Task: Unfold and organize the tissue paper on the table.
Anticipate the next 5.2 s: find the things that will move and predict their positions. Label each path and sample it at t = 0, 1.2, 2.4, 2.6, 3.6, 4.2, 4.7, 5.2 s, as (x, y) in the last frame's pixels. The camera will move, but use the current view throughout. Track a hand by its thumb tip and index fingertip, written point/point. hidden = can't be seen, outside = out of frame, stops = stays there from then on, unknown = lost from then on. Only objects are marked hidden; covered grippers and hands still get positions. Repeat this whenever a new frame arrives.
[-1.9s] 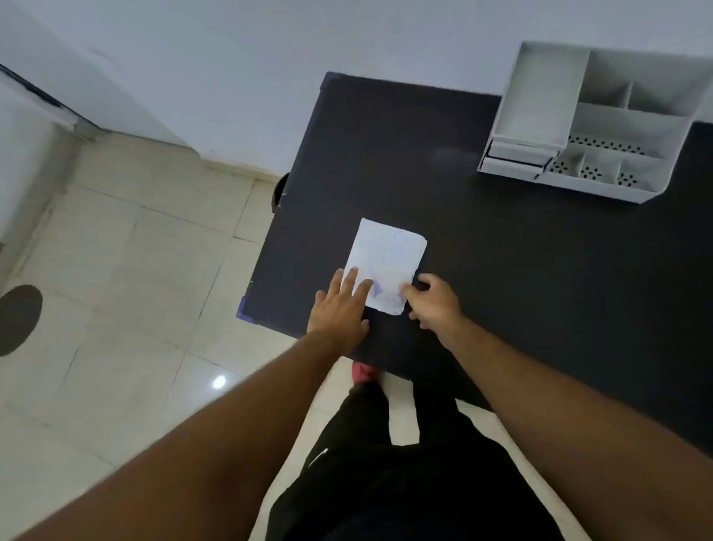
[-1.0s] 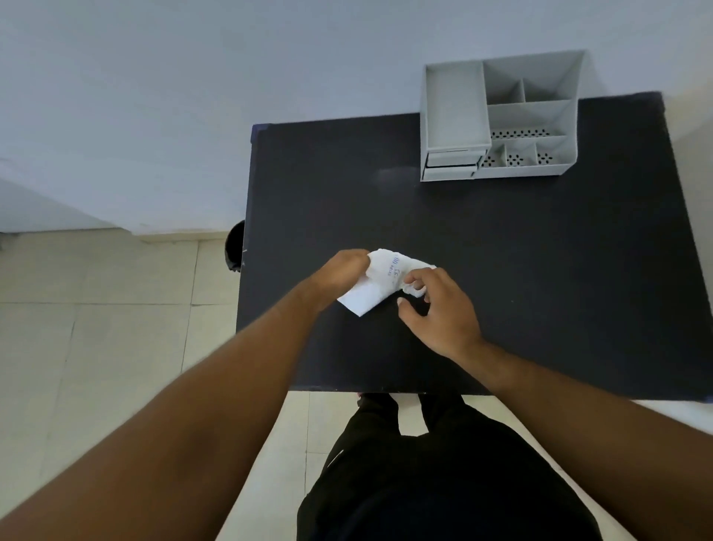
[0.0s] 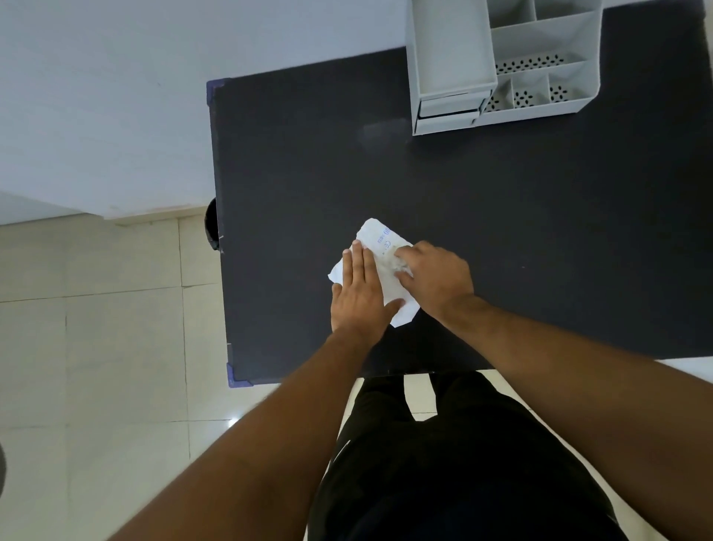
white paper with blue markings: (385, 271) (376, 270) (378, 262) (383, 263) (354, 227) (368, 272) (383, 267) (386, 237)
left hand: (403, 298)/(360, 248) (388, 293)/(354, 238) (406, 263)/(385, 225) (393, 240)/(372, 216) (323, 257)/(314, 242) (315, 264)/(314, 272) (339, 247)/(333, 252) (349, 215)/(337, 229)
right hand: (399, 269)/(400, 252) (387, 263)/(390, 257) (436, 255)/(429, 256) (445, 252)/(446, 247) (406, 258)/(395, 249) (417, 265)/(425, 244) (424, 267)/(431, 274) (427, 264)/(438, 250)

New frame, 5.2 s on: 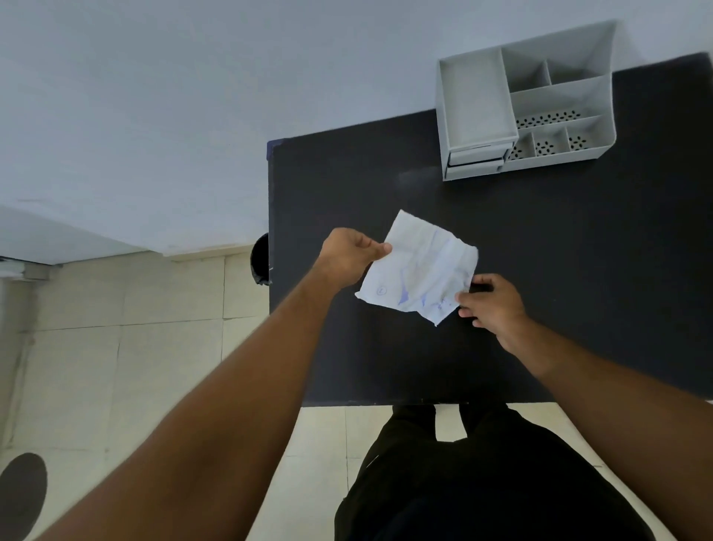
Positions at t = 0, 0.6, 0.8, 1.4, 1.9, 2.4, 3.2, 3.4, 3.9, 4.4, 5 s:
white paper with blue markings: (420, 268) (434, 278) (451, 300) (397, 297) (392, 294) (403, 259) (403, 282) (389, 278) (391, 280) (387, 272) (389, 273)
left hand: (388, 247)/(377, 260) (409, 265)/(399, 275) (401, 271)/(386, 269) (391, 298)/(373, 283) (364, 310)/(359, 312) (385, 250)/(376, 260) (377, 273)/(373, 284) (357, 268)/(351, 276) (339, 273)/(330, 280) (427, 288)/(414, 277) (417, 286)/(412, 287)
right hand: (458, 294)/(469, 281) (449, 298)/(459, 286) (463, 298)/(458, 295) (426, 287)/(434, 274) (427, 281)/(430, 274) (443, 273)/(445, 271) (445, 282)/(444, 284) (442, 284)/(442, 284) (433, 284)/(434, 283) (439, 282)/(426, 286) (435, 289)/(438, 294)

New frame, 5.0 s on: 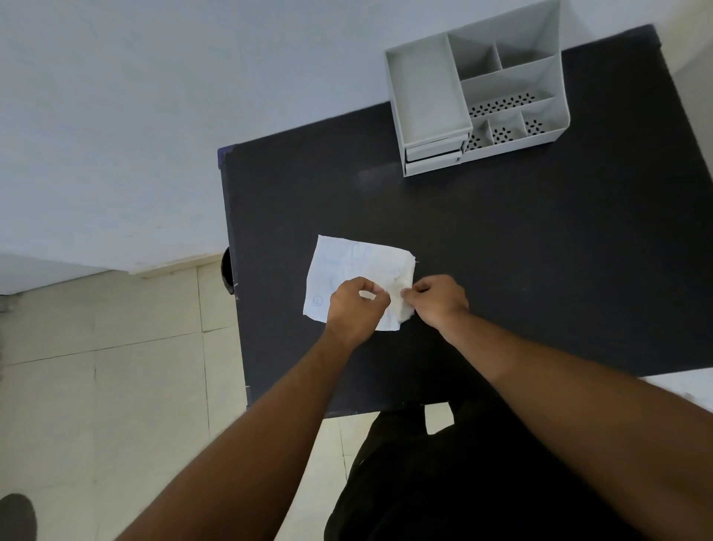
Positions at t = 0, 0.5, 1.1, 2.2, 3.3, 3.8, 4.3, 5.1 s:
white paper with blue markings: (356, 279) (375, 274) (377, 280) (378, 287) (363, 251) (361, 271) (373, 311) (366, 298)
left hand: (385, 291)/(381, 292) (392, 287)/(386, 290) (372, 233)/(375, 211) (361, 247)/(363, 249) (350, 285)/(354, 294) (369, 305)/(367, 319) (377, 278)/(384, 255) (364, 260)/(362, 260)
right hand: (405, 290)/(408, 295) (414, 265)/(418, 264) (408, 258)/(405, 246) (413, 254)/(411, 253) (388, 285)/(392, 269) (410, 280)/(408, 280) (417, 292)/(405, 283) (416, 280)/(409, 280)

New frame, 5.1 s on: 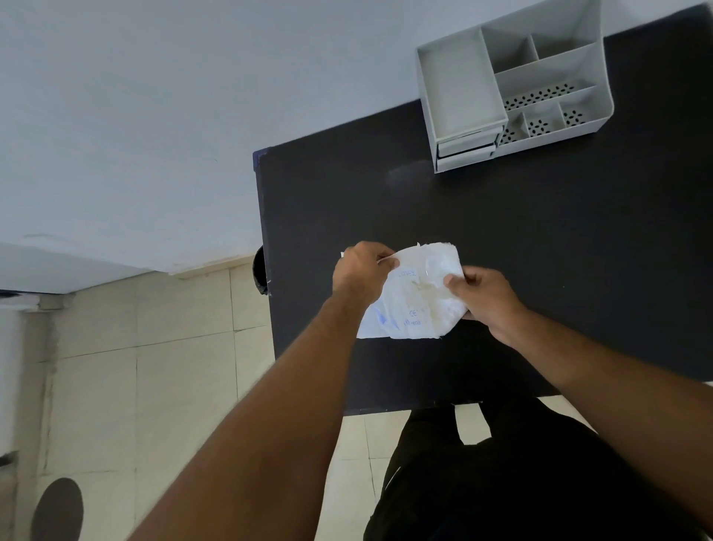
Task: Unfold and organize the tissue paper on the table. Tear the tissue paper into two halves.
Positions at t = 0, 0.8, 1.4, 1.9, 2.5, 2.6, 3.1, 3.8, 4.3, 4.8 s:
white paper with blue markings: (397, 294) (377, 288) (378, 249) (363, 255) (365, 250) (368, 247) (359, 273) (358, 272) (356, 269) (358, 275)
plain white tissue paper: hidden (434, 278) (451, 255) (431, 265) (441, 281) (443, 281) (447, 288) (473, 280) (463, 287) (452, 283)
left hand: (394, 256)/(392, 257) (367, 251)/(368, 254) (395, 288)/(398, 321) (367, 285)/(376, 294) (381, 287)/(374, 308) (384, 281)/(370, 289) (383, 306)/(380, 266) (388, 304)/(381, 264) (400, 294)/(415, 273) (405, 288)/(405, 284)
right hand: (448, 277)/(440, 277) (447, 273)/(445, 270) (440, 277)/(446, 261) (436, 284)/(437, 273) (449, 280)/(450, 278) (453, 284)/(455, 276) (463, 280)/(460, 269) (487, 281)/(483, 276) (478, 285)/(472, 281) (465, 277)/(486, 245)

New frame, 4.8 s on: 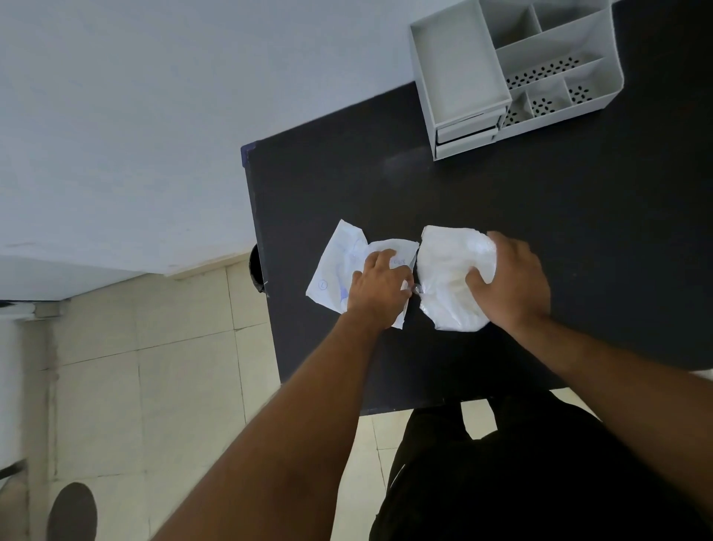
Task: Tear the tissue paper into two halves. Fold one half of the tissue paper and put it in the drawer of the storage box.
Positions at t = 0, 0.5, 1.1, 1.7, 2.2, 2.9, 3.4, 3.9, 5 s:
white paper with blue markings: (359, 274) (360, 276) (354, 275) (370, 294) (369, 295) (380, 299) stops
plain white tissue paper: (457, 277) (466, 273) (469, 274) (470, 275) (470, 275) (488, 280) (514, 236) (414, 185) (398, 208)
left hand: (408, 284)/(408, 279) (410, 284)/(412, 282) (398, 285)/(397, 265) (399, 270)/(402, 267) (399, 278)/(398, 238) (463, 278)/(466, 239) (478, 217)/(472, 234) (400, 185)/(400, 184) (417, 219)/(400, 194)
right hand: (471, 270)/(492, 235) (416, 297)/(421, 289) (425, 288)/(428, 282) (449, 276)/(447, 277) (454, 278)/(450, 276) (504, 272)/(507, 272) (538, 234)/(536, 223) (471, 174)/(487, 141) (417, 202)/(463, 175)

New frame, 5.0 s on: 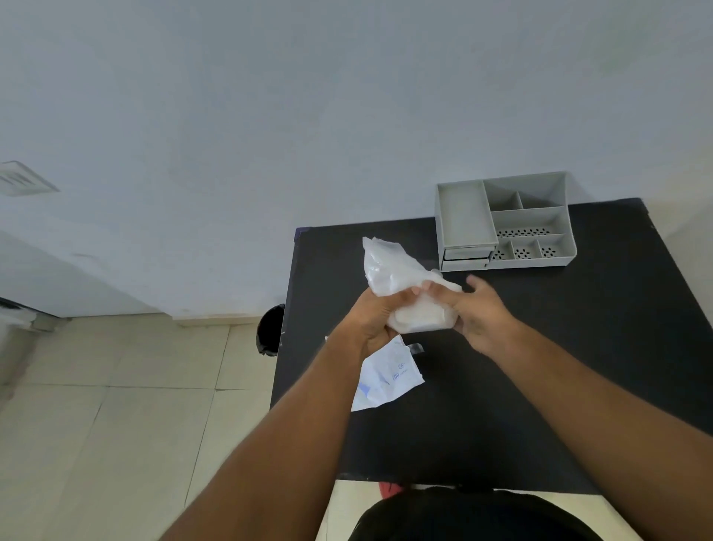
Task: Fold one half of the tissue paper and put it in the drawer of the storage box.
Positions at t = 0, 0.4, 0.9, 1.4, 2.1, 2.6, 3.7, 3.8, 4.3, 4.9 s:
plain white tissue paper: (410, 288) (416, 292) (417, 285) (415, 271) (412, 271) (406, 273) (472, 293) (475, 292) (475, 284) (477, 278)
gray plastic drawer: (467, 253) (467, 253) (467, 253) (467, 253) (470, 248) (482, 274) (501, 223) stops
left hand: (422, 296)/(414, 279) (420, 307)/(410, 295) (420, 291)/(406, 286) (420, 274)/(400, 270) (415, 271)/(395, 271) (412, 273)/(392, 277) (472, 293)/(453, 300) (473, 288)/(451, 296) (475, 280)/(448, 275) (478, 274)/(447, 263)
right hand: (424, 285)/(458, 280) (422, 299)/(431, 280) (421, 299)/(433, 271) (459, 281)/(460, 265) (472, 248)/(468, 250) (482, 307)/(479, 312) (486, 293)/(491, 282) (488, 296)/(493, 282) (490, 287)/(497, 273) (490, 276)/(505, 265)

